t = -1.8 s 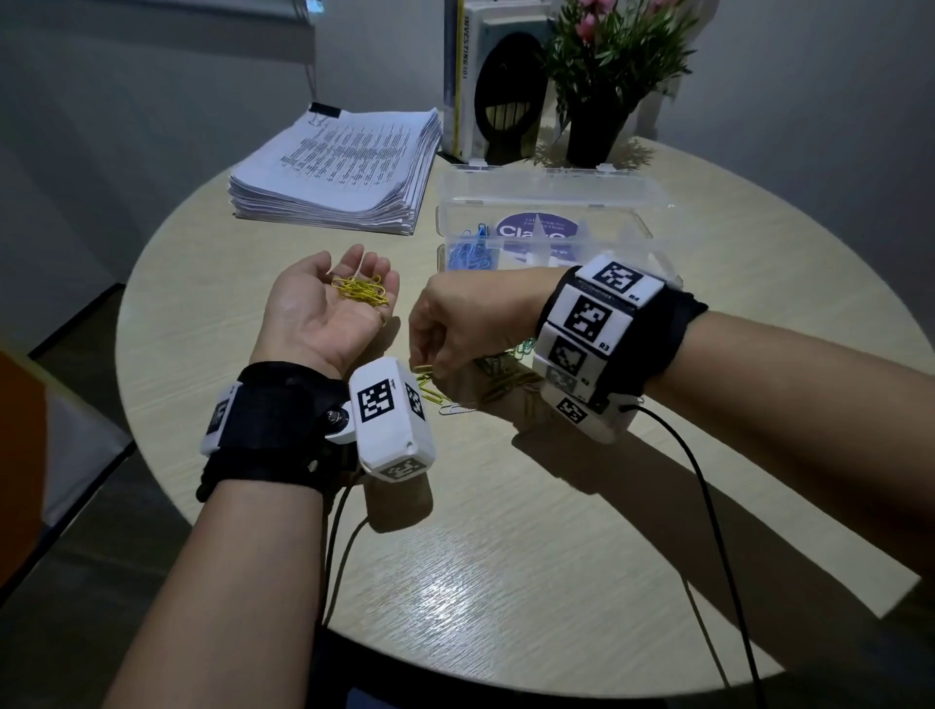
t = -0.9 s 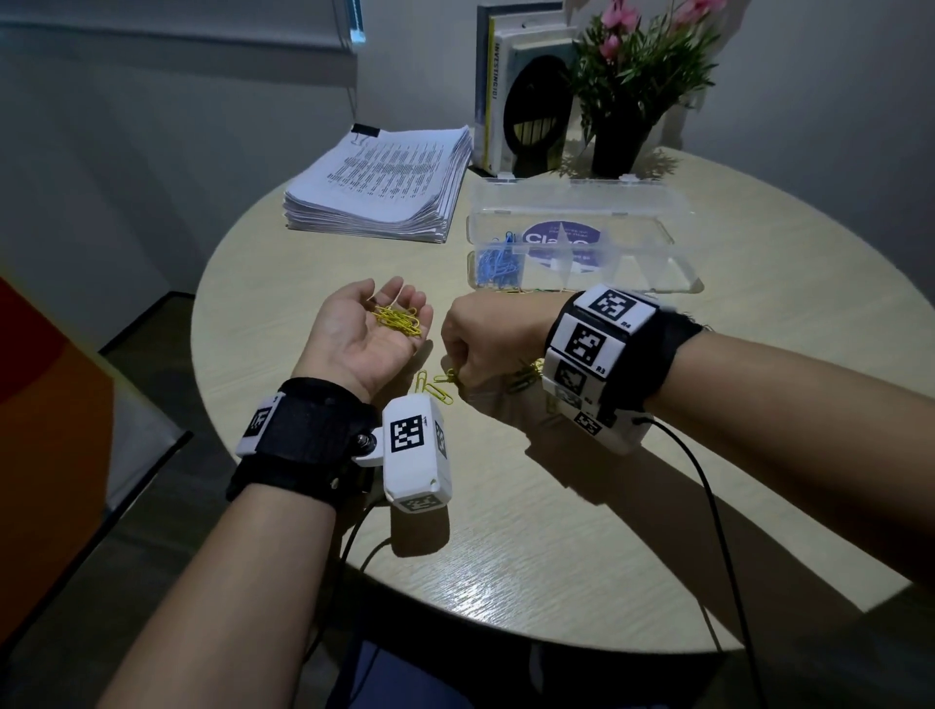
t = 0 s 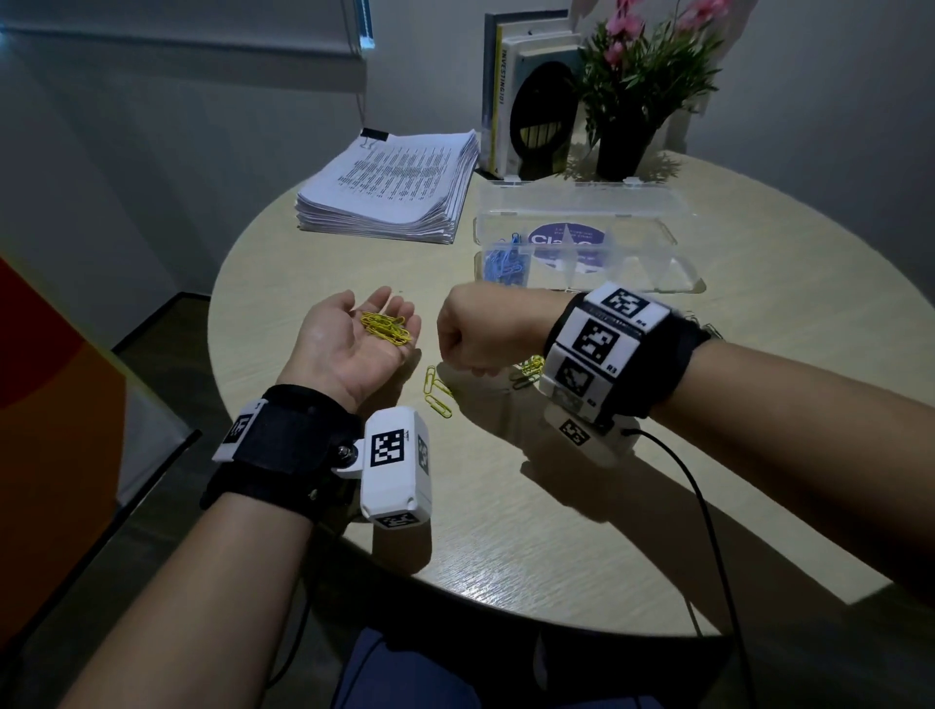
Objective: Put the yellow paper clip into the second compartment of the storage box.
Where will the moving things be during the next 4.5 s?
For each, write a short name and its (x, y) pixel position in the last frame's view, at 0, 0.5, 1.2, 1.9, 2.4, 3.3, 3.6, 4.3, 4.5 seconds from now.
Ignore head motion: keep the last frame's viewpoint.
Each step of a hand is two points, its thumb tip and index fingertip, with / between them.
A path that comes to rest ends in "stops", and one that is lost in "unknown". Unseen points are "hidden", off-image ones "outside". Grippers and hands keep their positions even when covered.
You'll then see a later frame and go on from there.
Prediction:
large bunch of yellow paper clips: (384, 327) (371, 328) (385, 332) (405, 331) (425, 329) (462, 327) (460, 329) (479, 329) (478, 329)
yellow paper clip: (438, 406) (445, 388) hidden hidden hidden hidden hidden hidden hidden
left hand: (359, 293)/(396, 286) (345, 292)/(383, 284) (363, 292)/(395, 288) (386, 301)/(412, 287) (409, 296)/(436, 288) (444, 293)/(483, 281) (445, 300)/(475, 291) (464, 296)/(492, 290) (466, 294)/(493, 289)
right hand: (452, 355)/(453, 363) (452, 383)/(460, 376) (458, 354)/(463, 356) (454, 364)/(475, 356) (501, 330)/(504, 316) (483, 304)/(463, 297) (518, 309)/(501, 302) (554, 366)/(546, 359) (559, 361)/(556, 358)

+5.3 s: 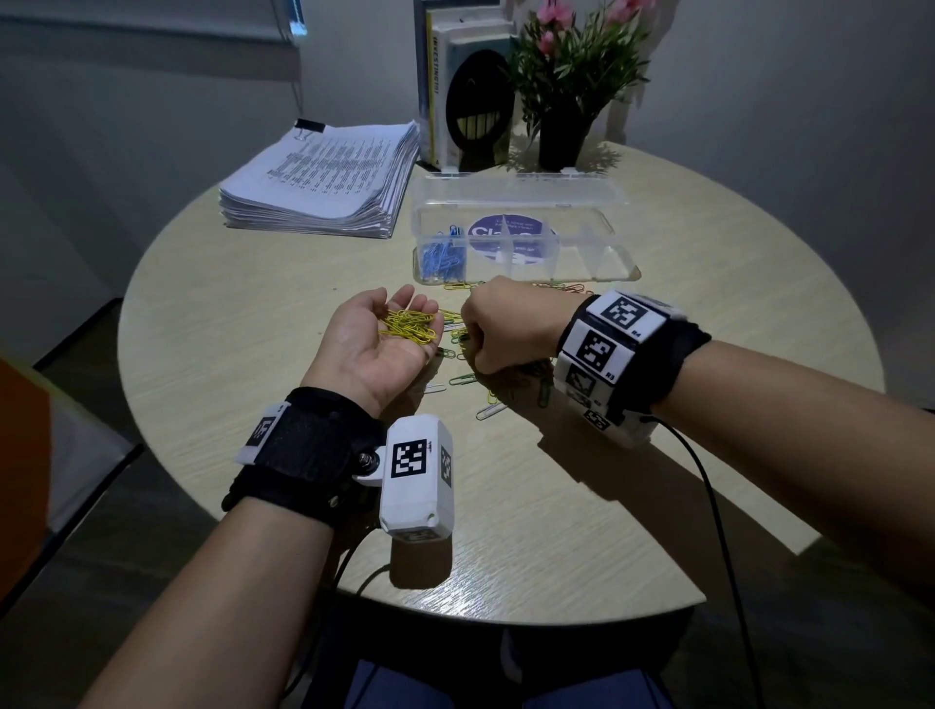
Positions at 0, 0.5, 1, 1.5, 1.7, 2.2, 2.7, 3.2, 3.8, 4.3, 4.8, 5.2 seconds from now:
large bunch of yellow paper clips: (411, 326) (427, 330) (429, 325) (428, 318) stops
yellow paper clip: (493, 390) (493, 390) (493, 390) (493, 390) (493, 390) (493, 390) (493, 390) (493, 390) (493, 390) (493, 390) (486, 372) hidden
left hand: (392, 290)/(420, 284) (414, 293)/(440, 290) (412, 294)/(441, 285) (410, 289)/(436, 280) (416, 279)/(442, 272) stops
right hand: (476, 352)/(485, 338) (485, 297)/(479, 288) (498, 313)/(489, 312) (518, 344)/(522, 344) (486, 340)/(475, 339) (521, 395)/(484, 368) (506, 365)/(499, 355) (508, 355)/(502, 358) (504, 357)/(497, 340) (494, 373)/(476, 366) (485, 367)/(490, 360) (479, 292)/(471, 287)

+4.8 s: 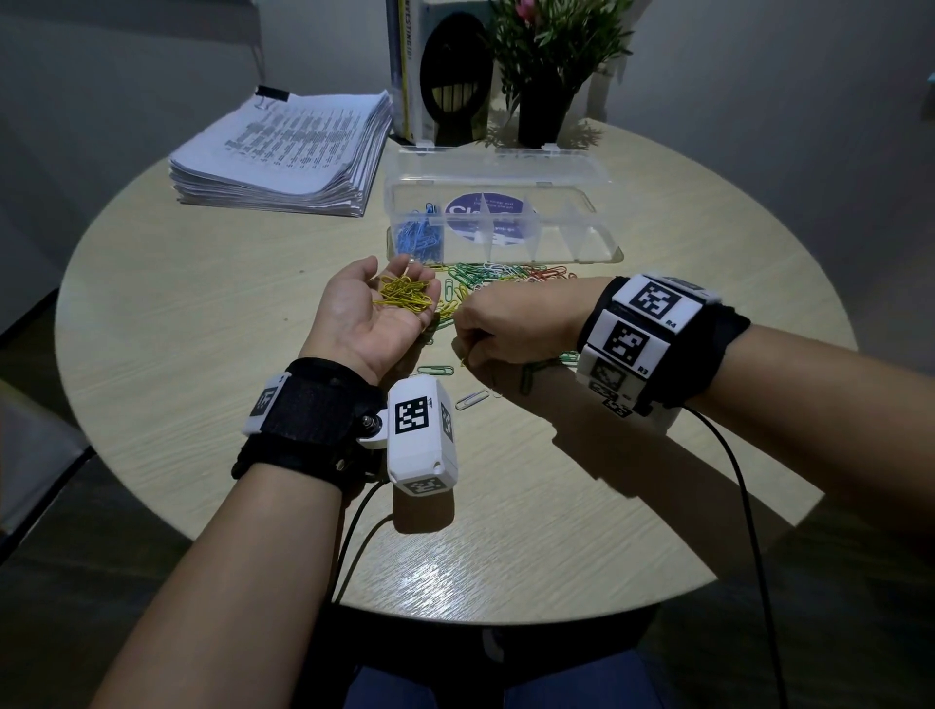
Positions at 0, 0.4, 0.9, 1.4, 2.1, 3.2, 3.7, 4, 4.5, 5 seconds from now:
large bunch of yellow paper clips: (403, 292) (405, 294) (378, 287) (375, 286) (374, 287) (423, 265) (454, 166) (459, 196) (466, 237) (466, 237)
left hand: (383, 259)/(411, 255) (383, 259)/(414, 253) (351, 261)/(384, 244) (350, 259)/(380, 246) (347, 260)/(380, 248) (415, 233)/(435, 228) (446, 155)/(460, 140) unknown
right hand: (465, 354)/(471, 346) (458, 274)/(449, 269) (453, 264)/(434, 271) (441, 302)/(439, 294) (438, 315)/(445, 298) (504, 209)/(493, 212) (582, 219)/(582, 221) (583, 221)/(581, 225) (569, 218)/(579, 200) (462, 301)/(487, 293)

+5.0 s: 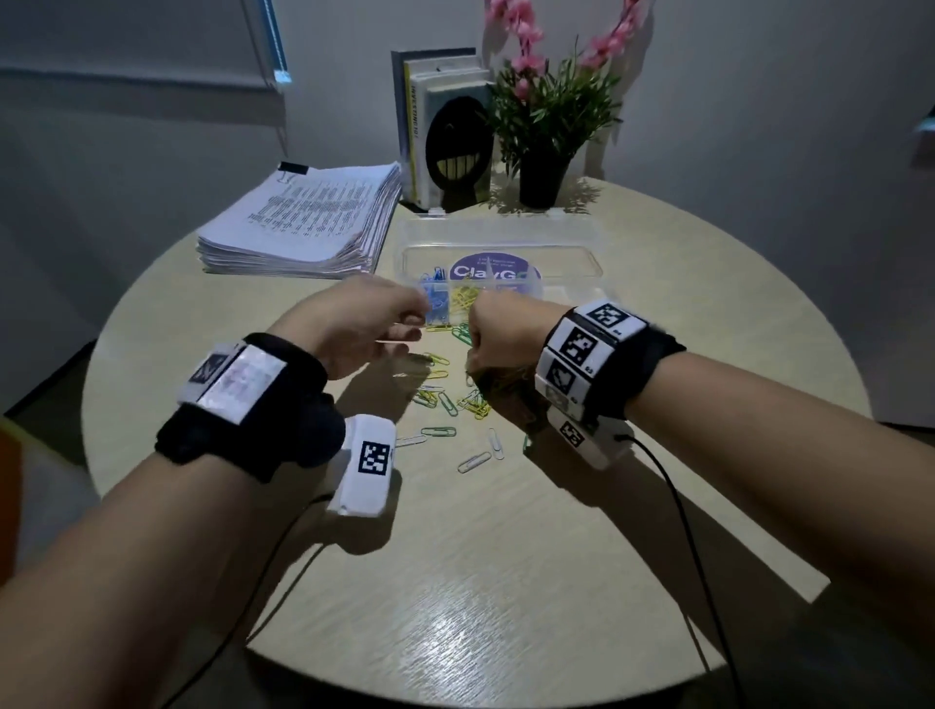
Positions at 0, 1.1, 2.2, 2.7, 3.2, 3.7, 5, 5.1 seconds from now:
left hand: (430, 304)/(434, 312) (430, 348)/(429, 341) (442, 356)/(435, 354) (435, 295)/(423, 296) (458, 288)/(468, 332) (456, 312)/(458, 319) (373, 325)/(363, 328) (377, 328)/(367, 330)
right hand: (465, 362)/(489, 353) (510, 359)/(504, 351) (510, 338)/(516, 348) (506, 337)/(498, 334) (486, 313)/(481, 308) (469, 313)/(469, 320) (433, 389)/(437, 389) (431, 392)/(436, 390)

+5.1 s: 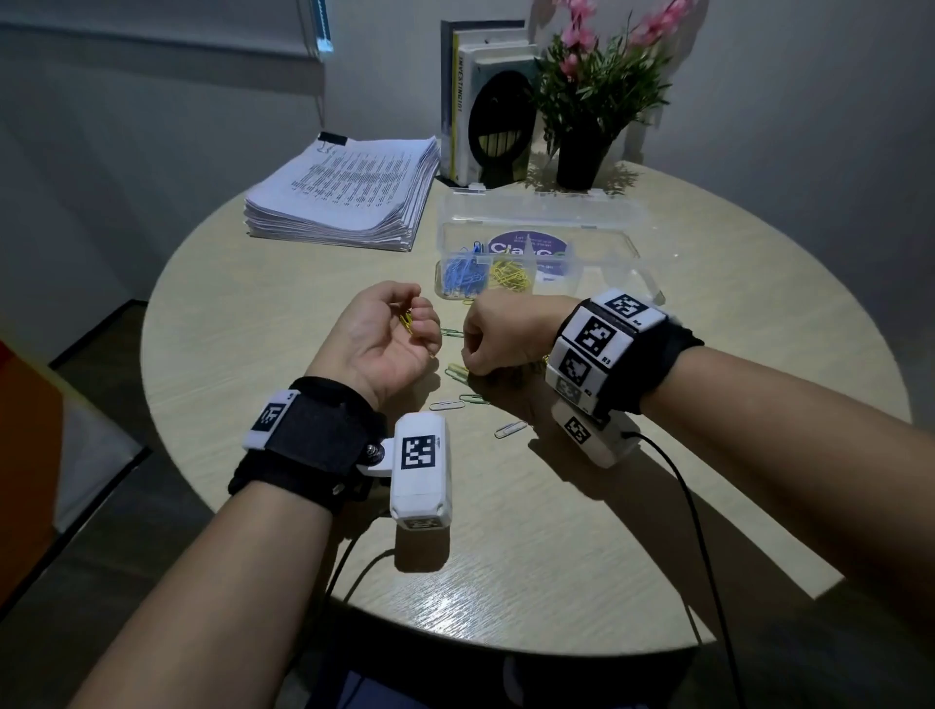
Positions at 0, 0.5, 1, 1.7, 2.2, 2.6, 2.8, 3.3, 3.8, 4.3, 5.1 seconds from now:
small bunch of yellow paper clips: (406, 320) (402, 328) (445, 326) (472, 331) (475, 317) (485, 326) (483, 327) (479, 325) (482, 327) (476, 323) (473, 321)
left hand: (422, 295)/(415, 295) (415, 303)/(408, 303) (458, 304)/(453, 305) (465, 293)/(487, 294) (459, 282)/(490, 280) (472, 286)/(501, 288) (472, 288)/(501, 290) (466, 285)/(496, 289) (472, 288)/(502, 292) (461, 290)/(497, 290) (472, 294)/(481, 292)
right hand: (470, 361)/(474, 360) (455, 366)/(462, 358) (511, 370)/(514, 357) (501, 299)/(490, 290) (531, 378)/(523, 367) (560, 324)/(549, 319) (559, 332)/(547, 333) (563, 362)/(558, 350) (545, 305)/(545, 308) (556, 334)/(547, 332) (565, 323)/(576, 327)

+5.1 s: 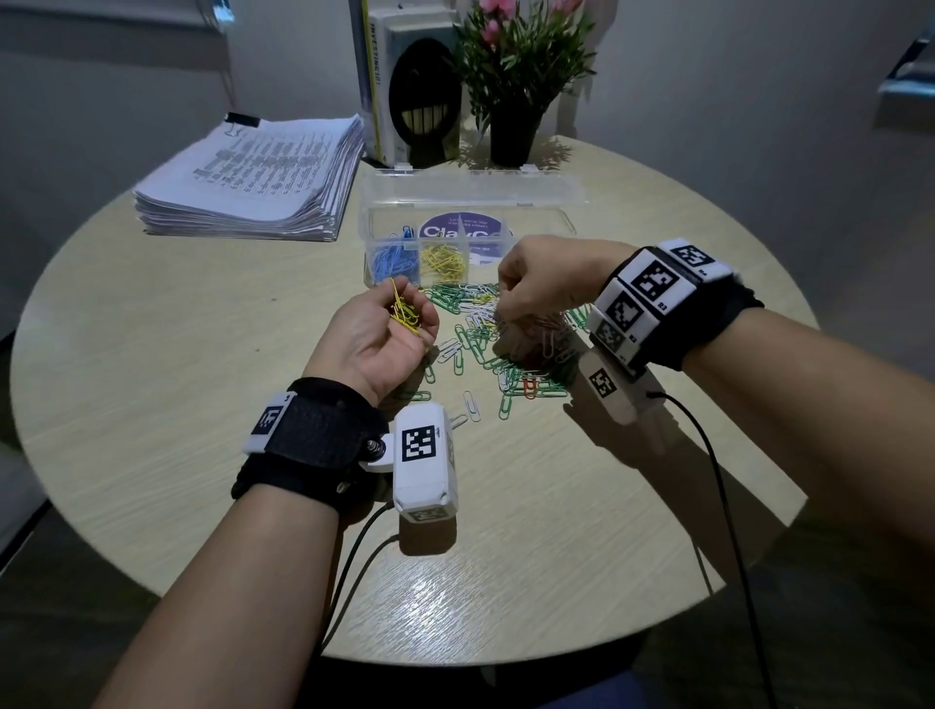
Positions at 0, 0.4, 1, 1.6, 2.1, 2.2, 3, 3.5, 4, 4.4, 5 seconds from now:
small bunch of yellow paper clips: (405, 313) (405, 313) (405, 313) (405, 312) (405, 312) (406, 311) (411, 312) (401, 313) (402, 313) (410, 313) (435, 283)
left hand: (401, 283)/(409, 280) (403, 283)/(408, 278) (402, 282)/(407, 278) (403, 283)/(408, 278) (403, 283)/(408, 278) (403, 283)/(408, 278) (403, 281)/(424, 273) (392, 281)/(414, 274) (393, 280)/(415, 272) (399, 277)/(426, 272) (452, 257)/(454, 246)
right hand: (501, 307)/(513, 311) (493, 325)/(462, 339) (514, 284)/(473, 304) (520, 289)/(527, 306) (488, 318)/(510, 319) (485, 321)/(507, 317) (442, 251)/(439, 263) (496, 283)/(482, 290) (492, 295)/(488, 292) (494, 274)/(485, 273) (589, 224)/(577, 208)

